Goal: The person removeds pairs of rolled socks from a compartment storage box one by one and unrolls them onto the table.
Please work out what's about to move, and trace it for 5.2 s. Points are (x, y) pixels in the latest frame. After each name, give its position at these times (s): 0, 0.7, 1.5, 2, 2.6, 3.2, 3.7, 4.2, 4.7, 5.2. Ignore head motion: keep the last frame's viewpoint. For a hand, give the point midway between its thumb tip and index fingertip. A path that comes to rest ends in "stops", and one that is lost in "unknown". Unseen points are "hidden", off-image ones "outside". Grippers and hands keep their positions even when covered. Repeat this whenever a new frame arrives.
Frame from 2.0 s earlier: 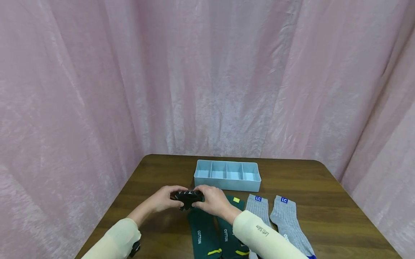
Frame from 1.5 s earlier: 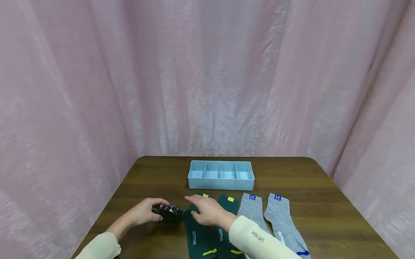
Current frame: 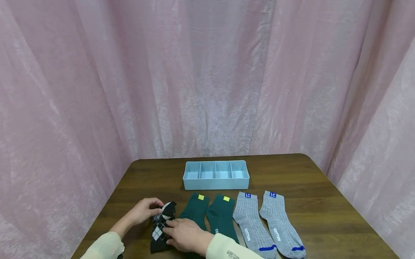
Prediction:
black argyle sock: (162, 225) (163, 222) (164, 219) (164, 218) (164, 215) (165, 214) (165, 212) (165, 212) stops
black argyle sock: (162, 227) (163, 224) (164, 221) (164, 220) (165, 217) (165, 216) (165, 214) stops
left hand: (162, 208) (163, 206) (163, 201) (162, 200) (160, 192) (161, 191) (160, 183) (162, 186) (156, 179) (168, 190)

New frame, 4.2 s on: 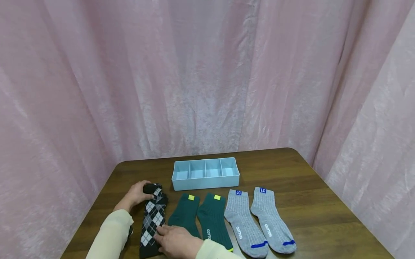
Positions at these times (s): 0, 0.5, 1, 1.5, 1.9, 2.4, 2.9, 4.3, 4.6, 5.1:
black argyle sock: (154, 215) (153, 212) (154, 212) (154, 211) (151, 211) (142, 208) (143, 209) (134, 205) stops
black argyle sock: (154, 217) (154, 215) (154, 214) (155, 213) (151, 213) (143, 209) (145, 210) (135, 206) stops
left hand: (151, 188) (143, 182) (157, 192) (157, 189) (148, 191) (128, 195) (138, 201) (126, 204) (124, 206) (127, 210)
right hand: (154, 244) (154, 243) (154, 244) (154, 244) (151, 245) (153, 237) (158, 234) unknown

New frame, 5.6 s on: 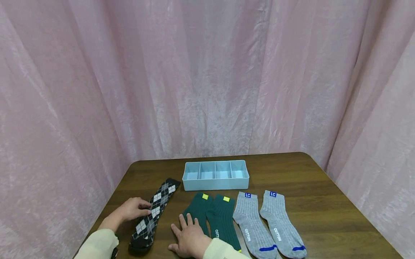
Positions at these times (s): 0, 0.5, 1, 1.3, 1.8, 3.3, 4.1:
black argyle sock: (153, 213) (158, 215) (166, 216) (166, 217) (166, 217) (152, 216) (142, 216)
black argyle sock: (154, 214) (159, 216) (167, 218) hidden hidden (166, 224) (164, 221)
left hand: (150, 208) (154, 214) (162, 218) (160, 214) (154, 217) (144, 208) (146, 204)
right hand: (168, 236) (167, 234) (170, 227) (170, 229) (171, 230) (166, 236) (166, 237)

